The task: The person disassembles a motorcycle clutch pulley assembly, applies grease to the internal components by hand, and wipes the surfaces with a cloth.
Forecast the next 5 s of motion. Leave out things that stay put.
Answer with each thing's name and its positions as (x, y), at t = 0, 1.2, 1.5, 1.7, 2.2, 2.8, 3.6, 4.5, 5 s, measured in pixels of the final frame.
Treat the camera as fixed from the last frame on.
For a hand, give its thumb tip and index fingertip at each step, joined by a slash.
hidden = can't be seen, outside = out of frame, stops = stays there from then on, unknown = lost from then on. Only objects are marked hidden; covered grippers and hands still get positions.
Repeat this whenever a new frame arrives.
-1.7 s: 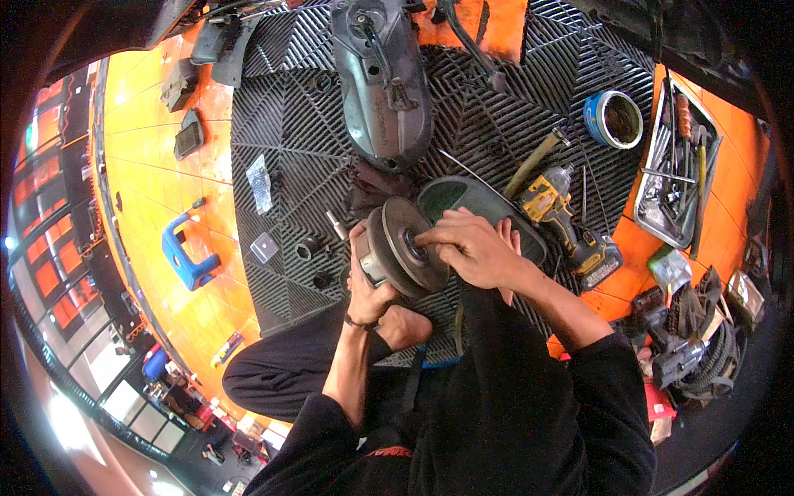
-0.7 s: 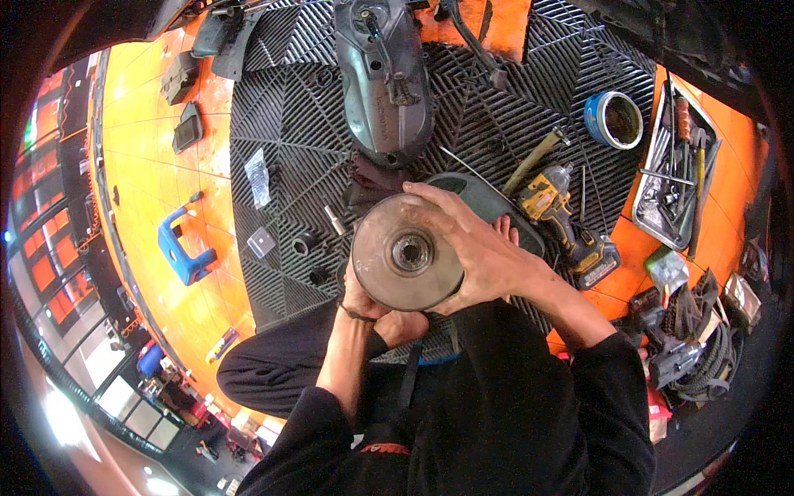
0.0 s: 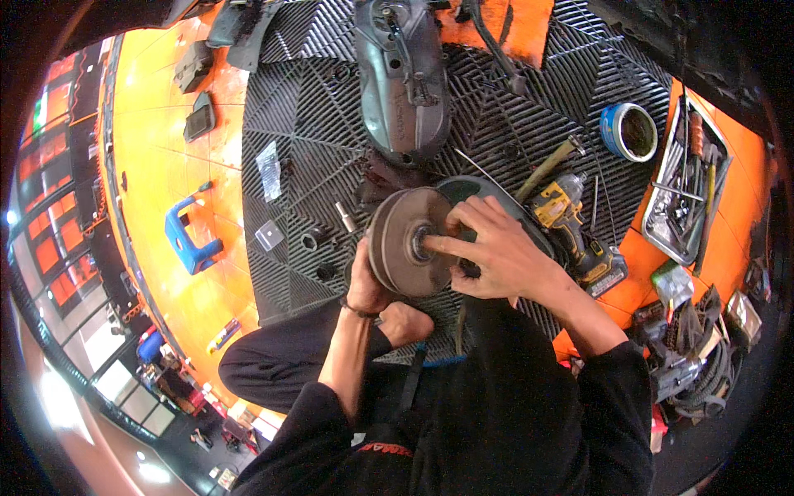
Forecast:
round metal clutch pulley assembly: (411, 242) (403, 245) (408, 248) (410, 249) (400, 237) (393, 230) (400, 241) (388, 242) (406, 254)
left hand: (360, 229)/(398, 214) (346, 236)/(390, 219) (346, 237)/(396, 219) (347, 236)/(399, 217) (375, 244)/(369, 203) (363, 241)/(355, 211) (362, 253)/(365, 213) (336, 257)/(352, 210) (326, 251)/(370, 210)
right hand: (455, 273)/(428, 242) (467, 265)/(427, 245) (463, 261)/(422, 250) (462, 258)/(420, 245) (445, 261)/(426, 234) (438, 252)/(412, 220) (455, 256)/(432, 238) (460, 268)/(434, 239) (424, 318)/(427, 195)

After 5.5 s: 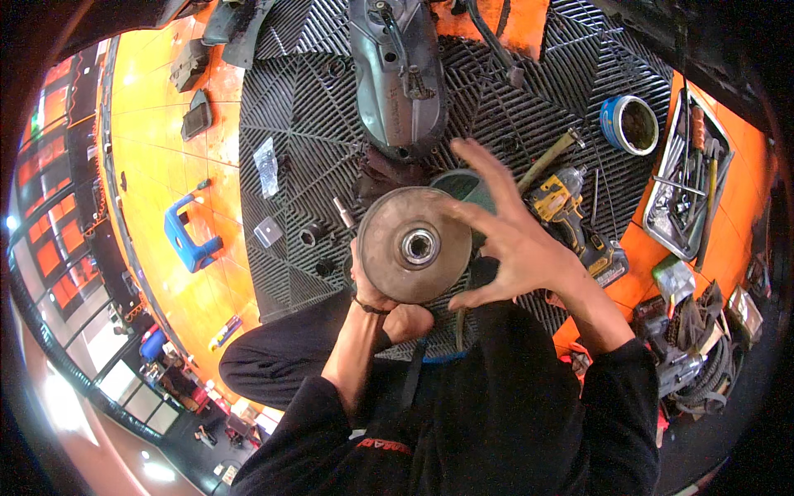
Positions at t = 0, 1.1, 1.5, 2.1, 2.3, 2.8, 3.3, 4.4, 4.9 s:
round metal clutch pulley assembly: (414, 244) (404, 236) (383, 234) (389, 235) (398, 240) (377, 233) (369, 226) (383, 222) (379, 227)
left hand: (353, 228)/(399, 207) (355, 222)/(395, 209) (335, 235)/(366, 202) (334, 228)/(376, 208) (351, 231)/(388, 215) (343, 251)/(351, 190) (304, 235)/(347, 202) (337, 228)/(368, 200) (355, 245)/(344, 201)
right hand: (457, 290)/(436, 204) (446, 254)/(419, 234) (441, 301)/(408, 250) (450, 267)/(410, 240) (450, 249)/(415, 239) (416, 301)/(388, 235) (430, 281)/(403, 234) (423, 247)/(404, 216) (431, 248)/(404, 229)

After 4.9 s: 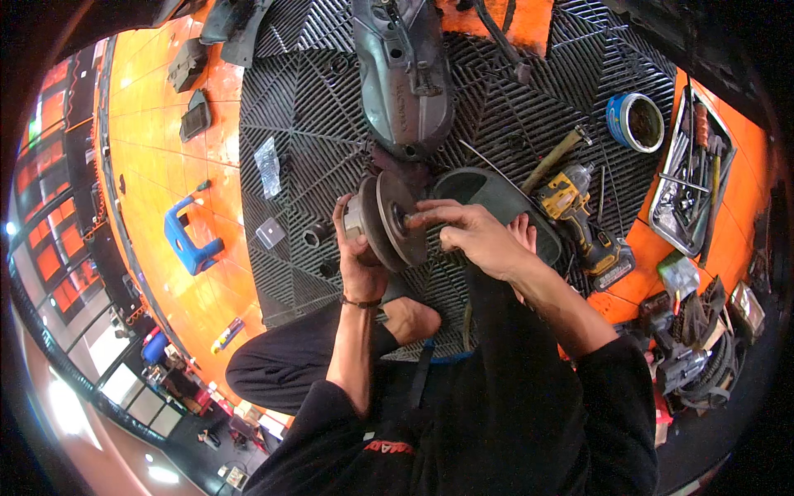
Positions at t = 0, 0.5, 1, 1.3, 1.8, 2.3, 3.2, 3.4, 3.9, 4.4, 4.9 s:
round metal clutch pulley assembly: (386, 222) (388, 214) (394, 226) (401, 235) (394, 235) (396, 234) (389, 233) (388, 232) (385, 233) (387, 235) (376, 235)
left hand: (362, 241)/(350, 196) (346, 232)/(368, 195) (358, 242)/(367, 201) (368, 253)/(373, 199) (360, 257)/(360, 197) (388, 265)/(359, 195) (317, 250)/(366, 206) (338, 254)/(354, 200) (316, 252)/(356, 208) (347, 262)/(344, 191) (314, 253)/(346, 203)
right hand: (440, 243)/(412, 223) (427, 232)/(402, 204) (421, 242)/(426, 230) (444, 233)/(438, 226) (439, 239)/(430, 230) (454, 213)/(436, 219) (439, 246)/(409, 231) (431, 247)/(409, 230) (434, 254)/(408, 231) (424, 267)/(396, 231) (460, 279)/(414, 252)

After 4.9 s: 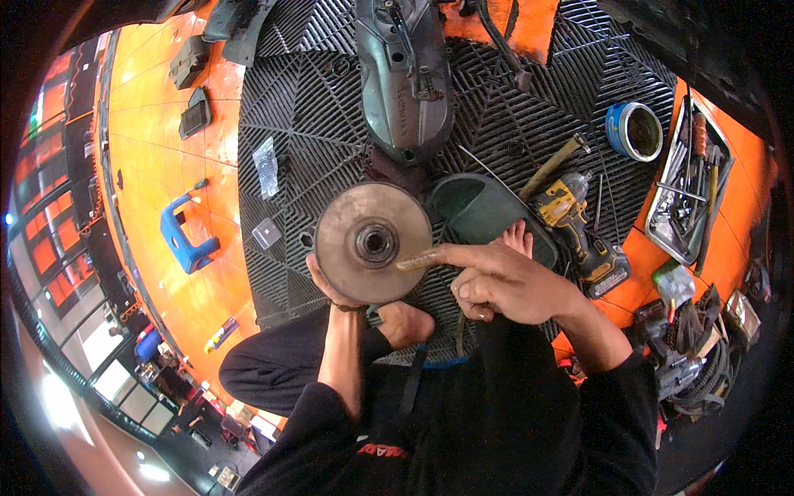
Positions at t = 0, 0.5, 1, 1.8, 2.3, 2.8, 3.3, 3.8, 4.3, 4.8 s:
round metal clutch pulley assembly: (373, 243) (367, 250) (402, 253) (404, 242) (407, 250) (380, 241) (334, 233) (402, 272) (422, 275) (422, 275)
dark maroon rag: (397, 172) (397, 172) (397, 172) (397, 172) (397, 172) (397, 172) (397, 172) (379, 184) (345, 218) (355, 221)
left hand: (311, 260)/(344, 211) (313, 246)/(362, 206) (342, 229)/(391, 211) (358, 225)/(396, 210) (372, 223)/(398, 207) (347, 229)/(355, 196) (295, 240)/(321, 211) (421, 270)/(379, 257) (325, 224)/(359, 192) (356, 228)/(368, 204)
right hand: (457, 291)/(412, 262) (430, 291)/(414, 215) (430, 314)/(411, 198) (461, 273)/(422, 243) (449, 252)/(431, 245) (432, 294)/(402, 249) (427, 231)/(416, 206) (416, 205)/(405, 192) (392, 262)/(364, 222) (403, 266)/(384, 229)

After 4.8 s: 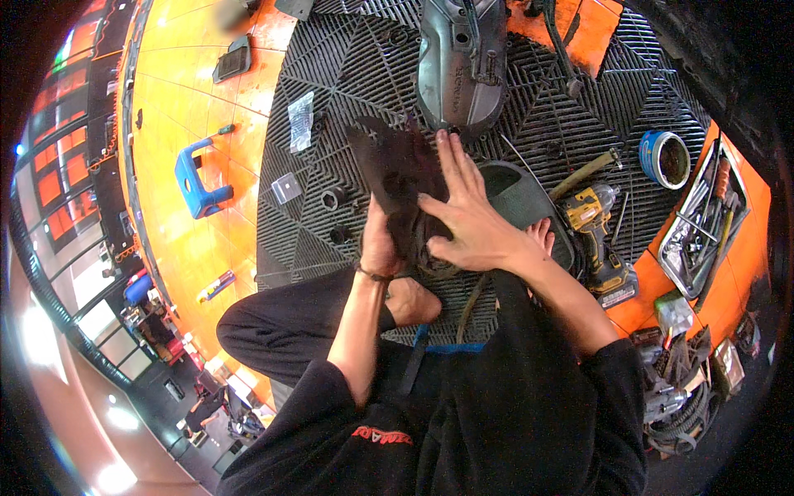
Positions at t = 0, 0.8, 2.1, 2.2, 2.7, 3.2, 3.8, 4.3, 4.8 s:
round metal clutch pulley assembly: (440, 260) (440, 260) (440, 260) (440, 260) (440, 260) (440, 260) (448, 242) (401, 259) (409, 256)
dark maroon rag: (399, 180) (352, 184) (426, 189) (429, 186) (430, 154) (431, 152) (547, 129) (510, 166) (424, 196)
left hand: (389, 192)/(404, 172) (314, 168)/(341, 159) (429, 211)/(424, 191) (440, 200)/(442, 187) (304, 182)/(346, 175) (453, 282)/(449, 221) (452, 271)/(454, 223) (352, 267)/(396, 231) (374, 258)/(410, 227)
right hand: (431, 238)/(419, 198) (446, 238)/(425, 186) (445, 220)/(448, 205) (447, 216)/(447, 201) (464, 189)/(470, 152) (471, 153)/(471, 150) (535, 167)/(557, 160) (509, 201)/(513, 193) (436, 271)/(420, 253)

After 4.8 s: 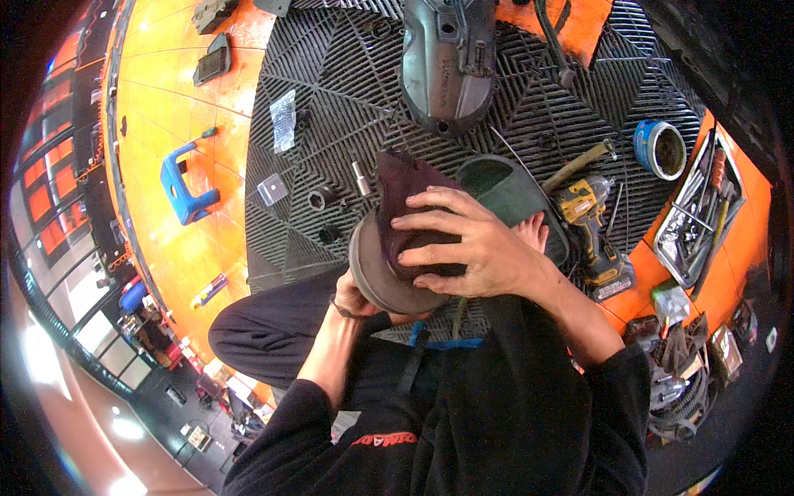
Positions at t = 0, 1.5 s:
round metal clutch pulley assembly: (399, 260) (363, 252)
dark maroon rag: (412, 211) (444, 256)
left hand: (364, 262)/(399, 226) (413, 274)/(348, 214)
right hand: (428, 274)/(411, 257) (427, 240)/(413, 231)

